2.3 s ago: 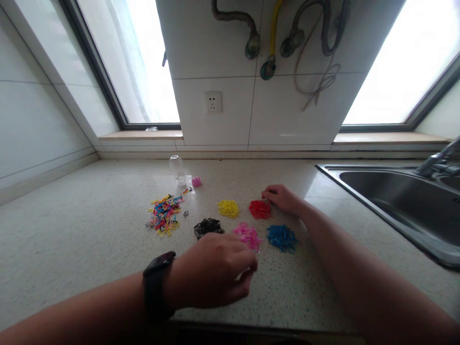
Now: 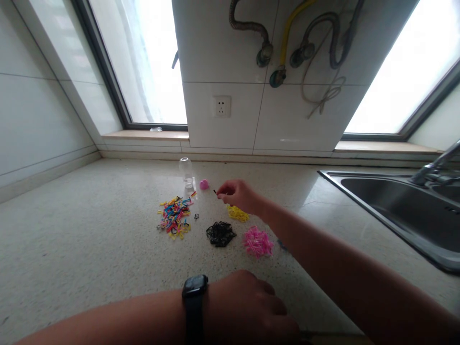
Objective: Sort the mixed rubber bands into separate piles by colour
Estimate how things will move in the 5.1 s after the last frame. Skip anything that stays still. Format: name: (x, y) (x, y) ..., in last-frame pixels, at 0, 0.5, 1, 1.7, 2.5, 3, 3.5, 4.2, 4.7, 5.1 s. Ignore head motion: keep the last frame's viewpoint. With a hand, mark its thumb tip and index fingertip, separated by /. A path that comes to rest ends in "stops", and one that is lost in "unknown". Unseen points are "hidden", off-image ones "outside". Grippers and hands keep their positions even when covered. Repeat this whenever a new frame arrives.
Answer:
black rubber band: (215, 193) (247, 207) (247, 214) (247, 202) (253, 207) (253, 207) (250, 207) (249, 209) (248, 211) (245, 211)
left hand: outside/(284, 332) outside/(282, 330) outside/(282, 330) outside/(280, 330) outside/(281, 330) outside/(281, 331) (286, 315)/(287, 308) (249, 213)/(247, 214) (245, 207)/(244, 218) (243, 206)/(243, 216)
right hand: (219, 197)/(217, 196) (250, 208)/(250, 204) (249, 215)/(250, 211) (252, 204)/(249, 205) (255, 199)/(252, 205) (252, 200)/(253, 207) (251, 203)/(255, 208) (251, 207)/(255, 212) (251, 206)/(253, 212) (247, 213)/(250, 217)

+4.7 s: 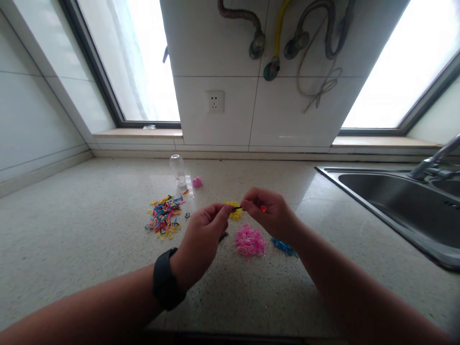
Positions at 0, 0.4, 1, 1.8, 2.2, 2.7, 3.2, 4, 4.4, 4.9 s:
black rubber band: (236, 208) (233, 208) (234, 211) (238, 205) (236, 208) (240, 213) (243, 216) (239, 202) (250, 196) (216, 232)
left hand: (234, 204)/(234, 216) (231, 203)/(232, 214) (233, 205)/(234, 215) (240, 213)/(236, 214) (242, 214)/(235, 216) (241, 224)/(238, 223) (244, 231)/(240, 230) (253, 248)/(241, 258) (268, 323)/(261, 321) (270, 344)/(253, 328)
right hand: (241, 202)/(244, 210) (236, 211)/(240, 215) (237, 217)/(237, 217) (240, 214)/(241, 214) (239, 212)/(241, 212) (239, 208)/(244, 209) (242, 208)/(246, 209) (239, 205)/(243, 207) (248, 200)/(249, 207) (222, 235)/(223, 237)

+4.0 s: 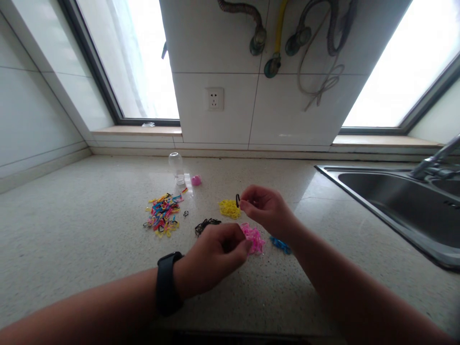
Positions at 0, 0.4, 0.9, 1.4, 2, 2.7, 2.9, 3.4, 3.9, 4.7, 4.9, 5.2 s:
black rubber band: (238, 200) (249, 194) (215, 231) hidden hidden hidden hidden hidden hidden hidden hidden hidden
red rubber band: (183, 190) (183, 190) (183, 190) (183, 190) (183, 190) (183, 191) (183, 191) (185, 190) (203, 188) (251, 157) (243, 170) (240, 177)
left hand: (251, 247)/(239, 257) (266, 322)/(259, 319) (267, 342)/(250, 327) (265, 340)/(251, 326) (224, 224)/(219, 226) (183, 194)/(181, 188) (182, 194)/(180, 189) (182, 193)/(180, 188) (201, 189)/(199, 192) (243, 162)/(239, 167) (241, 172)/(236, 179) (238, 180)/(230, 192)
right hand: (238, 203)/(242, 206) (247, 199)/(248, 206) (221, 233)/(222, 235) (237, 210)/(236, 212) (263, 190)/(262, 196) stops

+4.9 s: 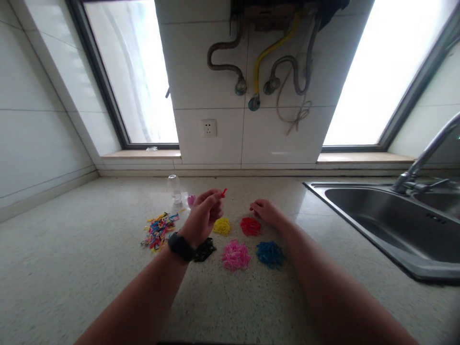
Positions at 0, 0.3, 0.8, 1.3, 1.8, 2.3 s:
red rubber band: (223, 193) (220, 198) (230, 204) (241, 211) (246, 224) hidden
left hand: (223, 193)/(220, 199) (222, 200)/(216, 210) (229, 208)/(226, 209) (239, 214)/(239, 215) (246, 229)/(247, 228) (247, 231)/(244, 232)

